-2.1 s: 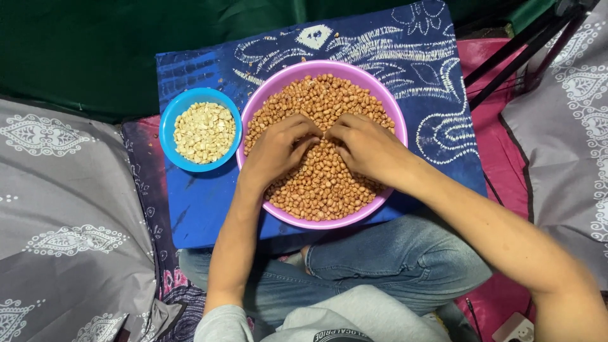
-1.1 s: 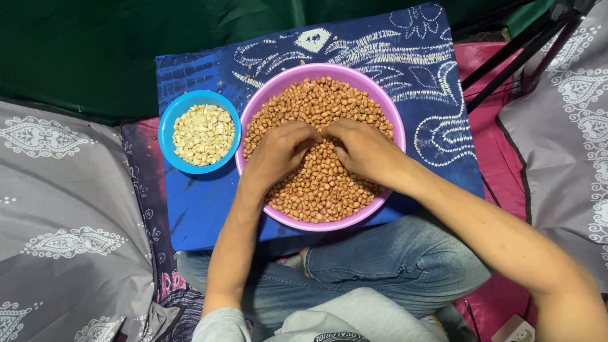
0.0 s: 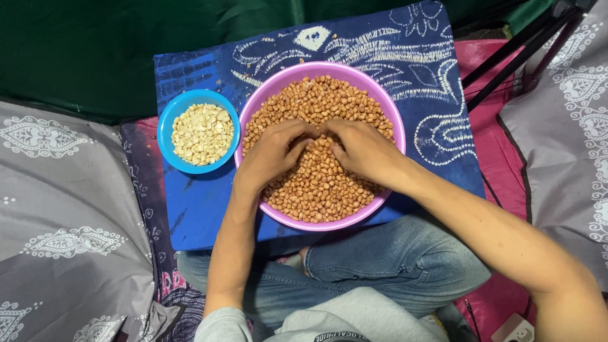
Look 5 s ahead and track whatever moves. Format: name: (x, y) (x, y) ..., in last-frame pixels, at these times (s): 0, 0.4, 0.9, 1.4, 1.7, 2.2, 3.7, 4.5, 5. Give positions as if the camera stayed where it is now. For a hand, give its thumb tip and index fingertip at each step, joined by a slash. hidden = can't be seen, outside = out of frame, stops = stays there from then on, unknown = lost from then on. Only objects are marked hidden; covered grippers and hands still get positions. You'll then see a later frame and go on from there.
left hand: (307, 143)/(316, 136) (309, 155)/(318, 150) (308, 154)/(316, 149) (307, 154)/(313, 148) (306, 155)/(315, 150) (303, 155)/(313, 150) (296, 149)/(314, 138) (292, 119)/(304, 113) (296, 114)/(311, 99)
right hand: (338, 149)/(327, 129) (345, 170)/(335, 142) (344, 161)/(327, 143) (344, 161)/(330, 147) (344, 164)/(326, 149) (344, 163)/(327, 153) (357, 142)/(338, 134) (337, 148)/(323, 139) (335, 108)/(314, 91)

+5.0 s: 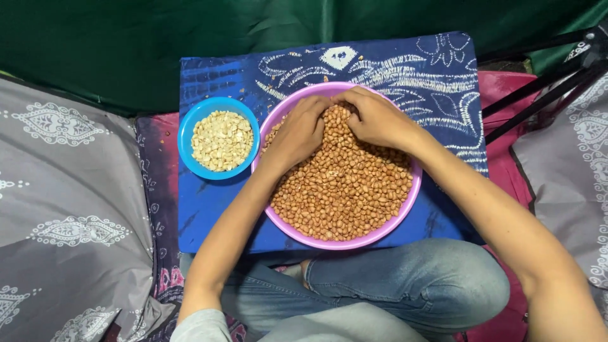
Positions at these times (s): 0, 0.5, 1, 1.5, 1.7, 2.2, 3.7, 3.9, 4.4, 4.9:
left hand: (317, 120)/(332, 107) (313, 154)/(326, 151) (324, 163)/(324, 157) (328, 166)/(324, 157) (324, 163)/(329, 157) (311, 158)/(328, 155) (329, 173)/(328, 170) (324, 181)/(324, 172) (325, 173)/(327, 170) (313, 154)/(328, 148)
right hand: (356, 118)/(337, 100) (351, 156)/(331, 139) (351, 152)/(336, 147) (351, 163)/(335, 147) (353, 156)/(334, 144) (353, 162)/(336, 152) (350, 171)/(341, 155) (350, 174)/(339, 157) (350, 165)/(334, 154) (347, 165)/(333, 154)

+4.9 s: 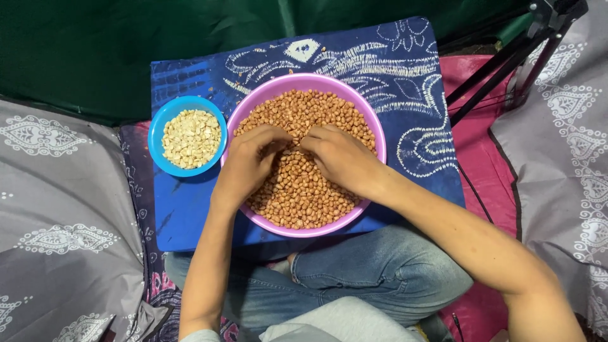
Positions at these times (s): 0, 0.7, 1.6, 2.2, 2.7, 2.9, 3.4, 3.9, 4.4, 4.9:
left hand: (281, 148)/(294, 142) (291, 145)/(296, 142) (290, 148)/(296, 145) (292, 148)/(298, 140) (290, 144)/(299, 137) (292, 140)/(298, 136) (286, 144)/(300, 141) (297, 150)/(298, 146) (297, 152)/(299, 149) (300, 155)/(288, 160)

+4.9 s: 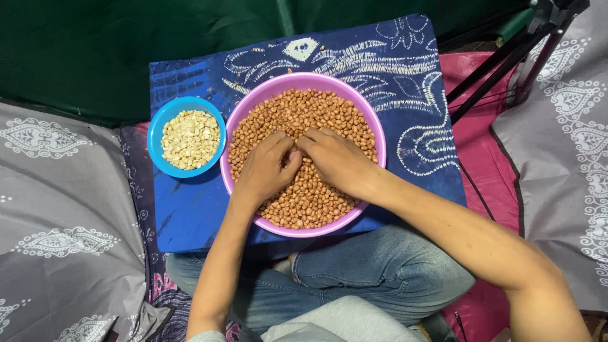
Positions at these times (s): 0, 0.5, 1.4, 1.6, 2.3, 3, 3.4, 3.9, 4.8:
left hand: (300, 154)/(287, 159) (304, 138)/(288, 138) (276, 134)/(277, 118) (283, 137)/(284, 126) (298, 156)/(304, 146) (269, 132)/(281, 125) (277, 114)/(290, 88) (277, 146)/(292, 133) (296, 150)/(300, 145)
right hand: (316, 153)/(303, 149) (312, 163)/(304, 150) (323, 155)/(308, 156) (325, 152)/(312, 151) (340, 137)/(329, 120) (331, 132)/(318, 121) (319, 106)/(300, 91) (316, 144)/(295, 130) (320, 147)/(309, 142)

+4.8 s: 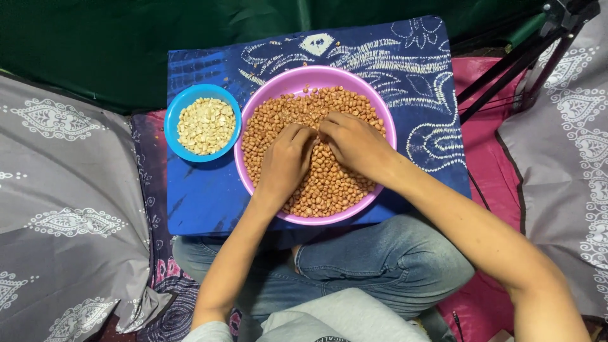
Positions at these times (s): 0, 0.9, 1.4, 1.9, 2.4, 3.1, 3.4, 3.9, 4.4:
left hand: (310, 141)/(315, 137) (306, 138)/(318, 123) (305, 139)/(314, 125) (295, 137)/(302, 125) (308, 134)/(316, 114) (321, 123)/(317, 96) (321, 128)/(318, 103) (316, 134)/(314, 112) (315, 132)/(313, 113)
right hand: (334, 140)/(322, 135) (340, 142)/(322, 121) (338, 135)/(317, 110) (339, 146)/(331, 142) (329, 135)/(322, 117) (322, 123)/(319, 112) (326, 126)/(319, 118) (323, 128)/(322, 130) (319, 125)/(321, 127)

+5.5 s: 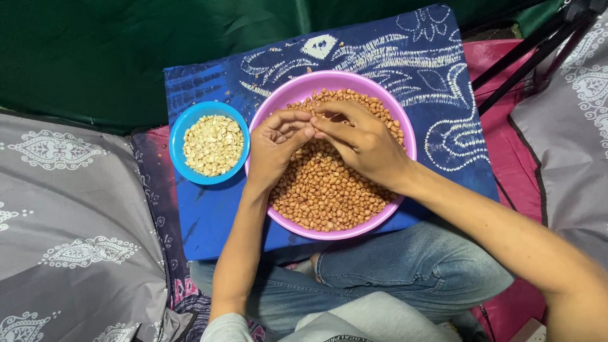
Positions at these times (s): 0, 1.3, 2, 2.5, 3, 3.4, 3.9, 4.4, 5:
left hand: (313, 131)/(307, 114) (315, 137)/(316, 129) (314, 141)/(318, 135) (317, 144)/(318, 135) (304, 142)/(317, 137) (292, 127)/(295, 114) (299, 141)/(313, 128) (312, 145)/(313, 133) (287, 126)/(299, 112)
right hand: (320, 134)/(311, 125) (322, 139)/(312, 133) (325, 141)/(310, 137) (323, 141)/(315, 136) (362, 138)/(345, 120) (339, 159)/(319, 154) (357, 142)/(339, 122) (353, 154)/(337, 143) (334, 128)/(309, 119)

